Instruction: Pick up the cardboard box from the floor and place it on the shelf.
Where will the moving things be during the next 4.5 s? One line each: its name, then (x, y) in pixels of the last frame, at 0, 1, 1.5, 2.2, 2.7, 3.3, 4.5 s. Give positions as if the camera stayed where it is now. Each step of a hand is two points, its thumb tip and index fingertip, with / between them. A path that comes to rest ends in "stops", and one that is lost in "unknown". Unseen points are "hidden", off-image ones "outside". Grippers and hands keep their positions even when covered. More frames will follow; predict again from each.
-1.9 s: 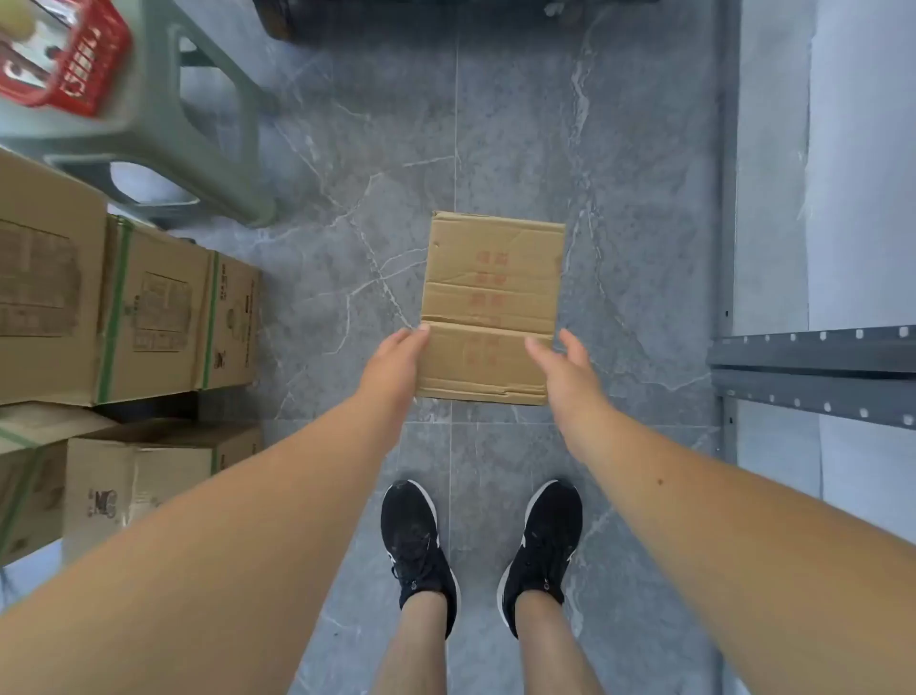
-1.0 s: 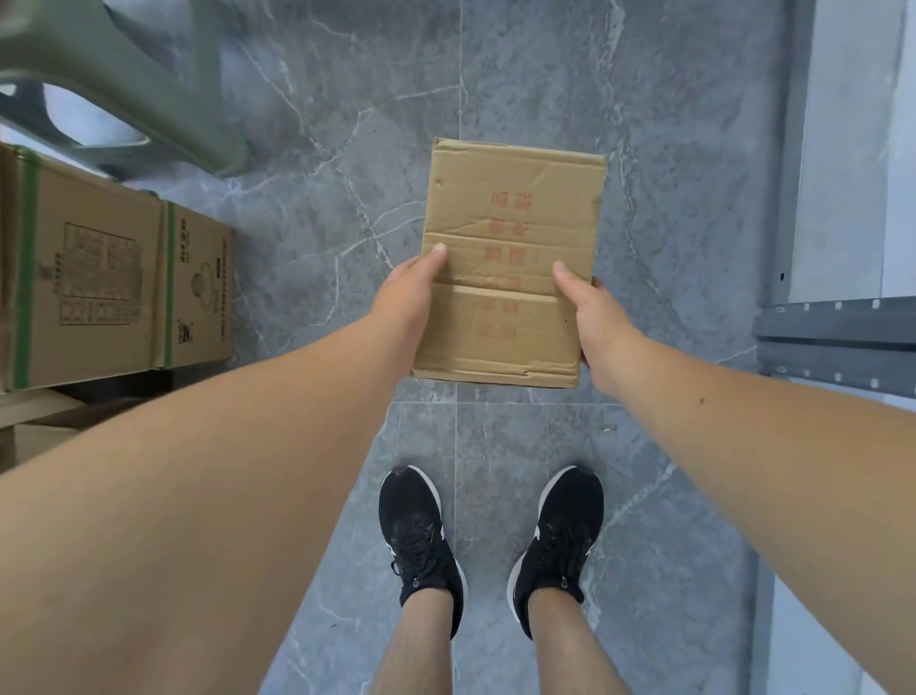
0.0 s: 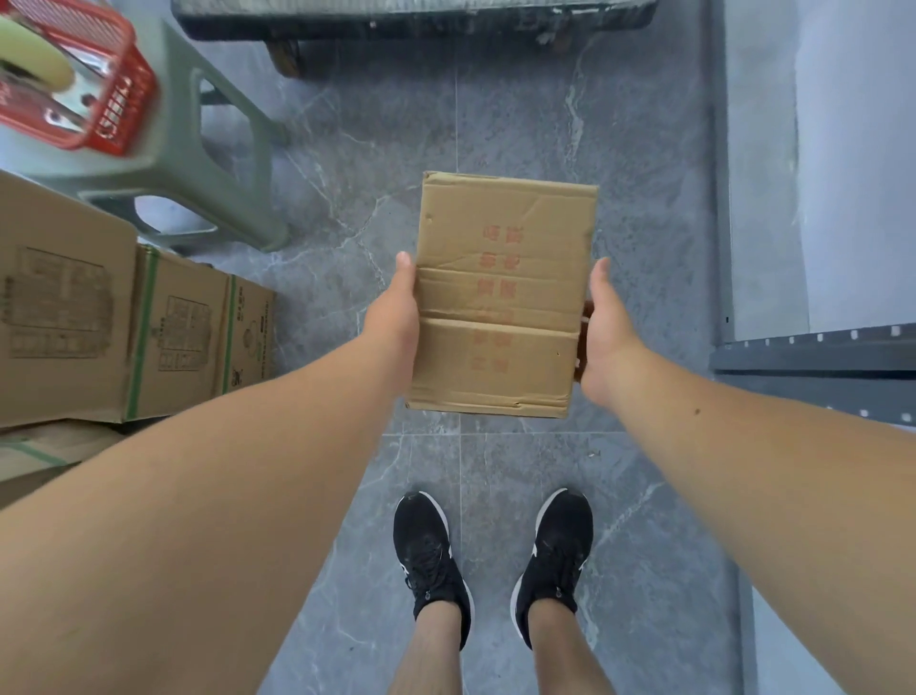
cardboard box with red print, shipping label and yellow note: (501, 295) outside hidden hidden hidden hidden hidden

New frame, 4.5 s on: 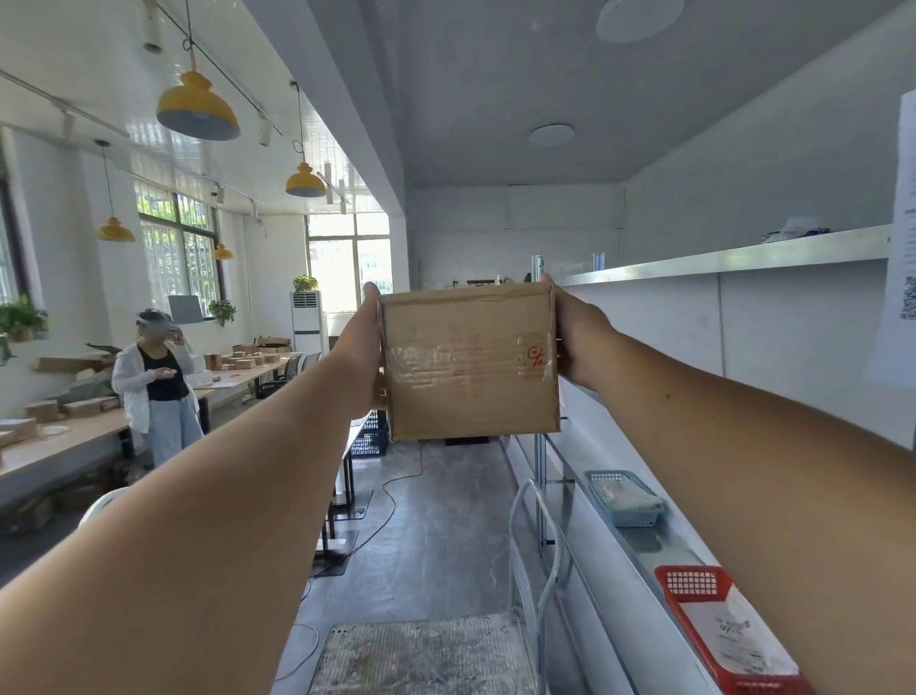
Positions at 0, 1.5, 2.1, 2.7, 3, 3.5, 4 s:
cardboard box with red print, shipping label and yellow note: (469, 361) (459, 353) (471, 347) (450, 333) (446, 332) (432, 283) (453, 268)
left hand: (370, 271)/(416, 325) (365, 291)/(401, 334) (360, 253)/(399, 316) (341, 269)/(380, 306) (336, 282)/(384, 304) (310, 305)/(363, 296) (356, 313)/(401, 302)
right hand: (530, 278)/(520, 306) (534, 285)/(517, 322) (498, 344)/(493, 302) (489, 323)/(507, 287) (497, 309)/(528, 282) (495, 314)/(543, 314) (513, 303)/(516, 314)

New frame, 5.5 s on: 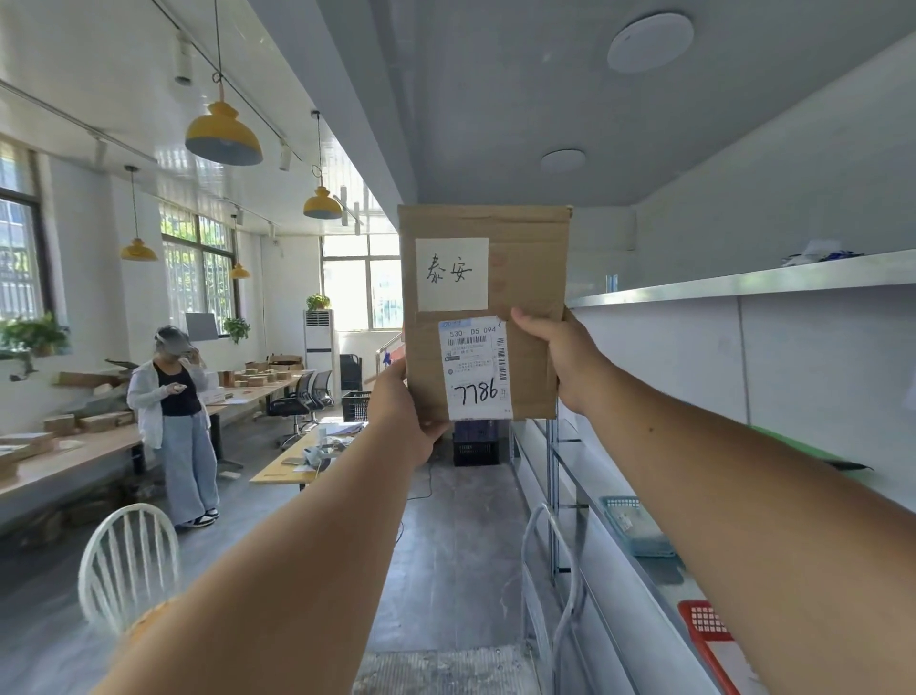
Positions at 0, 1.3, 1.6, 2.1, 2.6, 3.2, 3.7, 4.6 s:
cardboard box with red print, shipping label and yellow note: (482, 312) (517, 328) (547, 344) (649, 383) (841, 464) outside hidden hidden
left hand: (414, 364)/(432, 366) (423, 311)/(475, 334) (457, 328)/(504, 346) (546, 360)/(596, 384) (680, 419)/(761, 455) outside unknown
right hand: (499, 306)/(511, 298) (596, 296)/(547, 326) (629, 301)/(578, 334) (766, 349)/(689, 379) outside unknown

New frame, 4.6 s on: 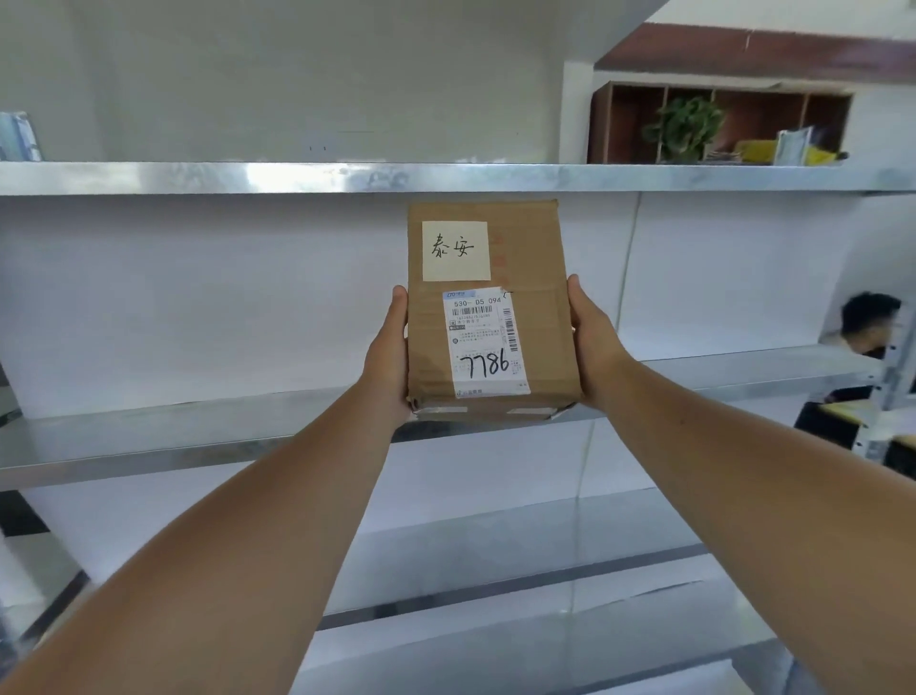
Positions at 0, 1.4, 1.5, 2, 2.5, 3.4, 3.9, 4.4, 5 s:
cardboard box with red print, shipping label and yellow note: (491, 311) (703, 337) (721, 338) (816, 361) (822, 334) (860, 303) outside outside outside
left hand: (401, 290)/(444, 308) (617, 296)/(649, 322) (633, 297)/(663, 322) (721, 322)/(755, 346) (738, 299)/(763, 320) (789, 283)/(804, 298) (867, 319)/(884, 329) (870, 380)/(875, 389) outside
right hand: (566, 277)/(525, 302) (813, 310)/(753, 337) (831, 311)/(769, 339) outside/(862, 359) outside/(858, 335) outside/(881, 307) outside outside outside

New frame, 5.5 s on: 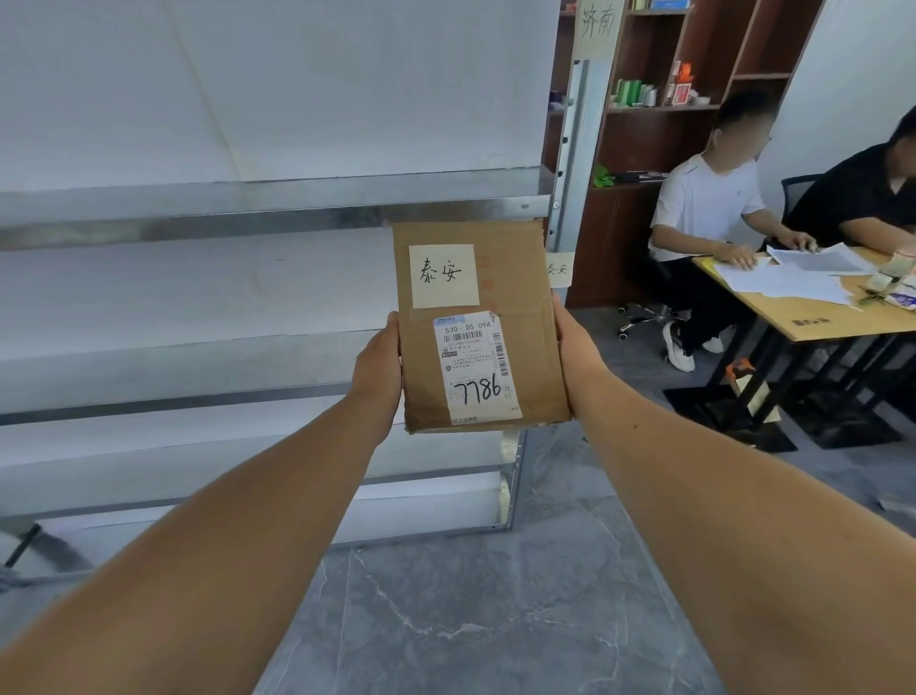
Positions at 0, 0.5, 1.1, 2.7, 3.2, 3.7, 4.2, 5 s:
cardboard box with red print, shipping label and yellow note: (479, 327) (483, 341) (447, 350) (409, 323) stops
left hand: (390, 314)/(430, 333) (394, 324)/(415, 341) (388, 309)/(410, 350) (400, 335)/(403, 310) (394, 328)/(400, 303) (394, 328)/(396, 300) (360, 326)/(337, 304) (167, 382)/(138, 393)
right hand: (545, 291)/(519, 320) (551, 307)/(517, 334) (469, 344)/(478, 357) (408, 319)/(419, 343) (430, 329)/(441, 344) unknown

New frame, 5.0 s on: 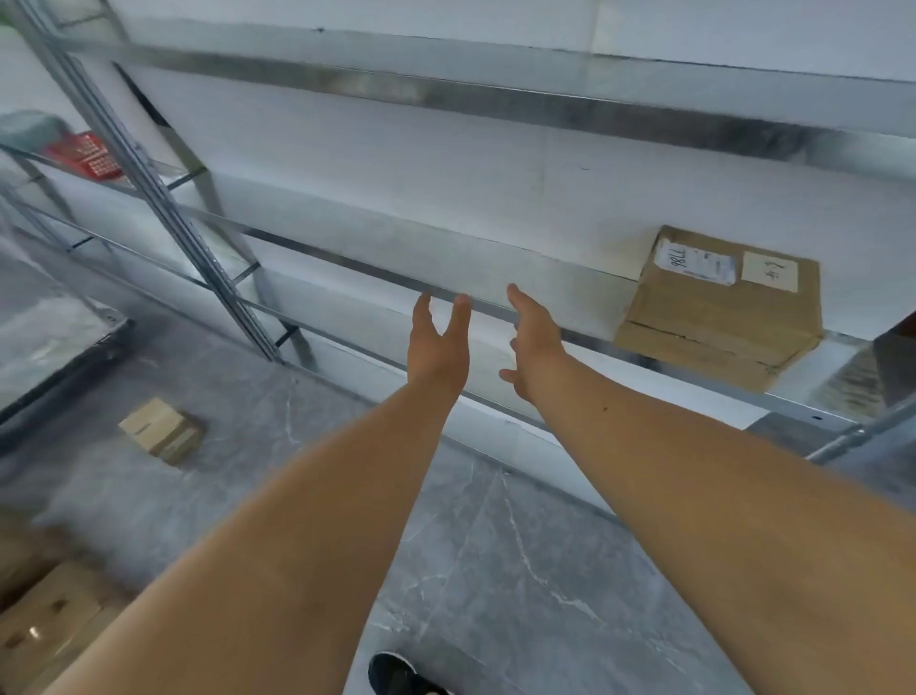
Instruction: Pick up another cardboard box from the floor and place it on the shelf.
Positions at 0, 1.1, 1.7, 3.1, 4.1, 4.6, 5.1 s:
left hand: (458, 293)/(424, 288) (31, 347)/(37, 359) outside/(2, 318) outside (50, 364)/(67, 376) (106, 403)/(117, 413) (126, 427)/(131, 441)
right hand: (507, 288)/(513, 303) (32, 328)/(64, 350) (14, 291)/(28, 318) outside (74, 328)/(84, 345) (126, 364)/(135, 378) (158, 394)/(162, 398)

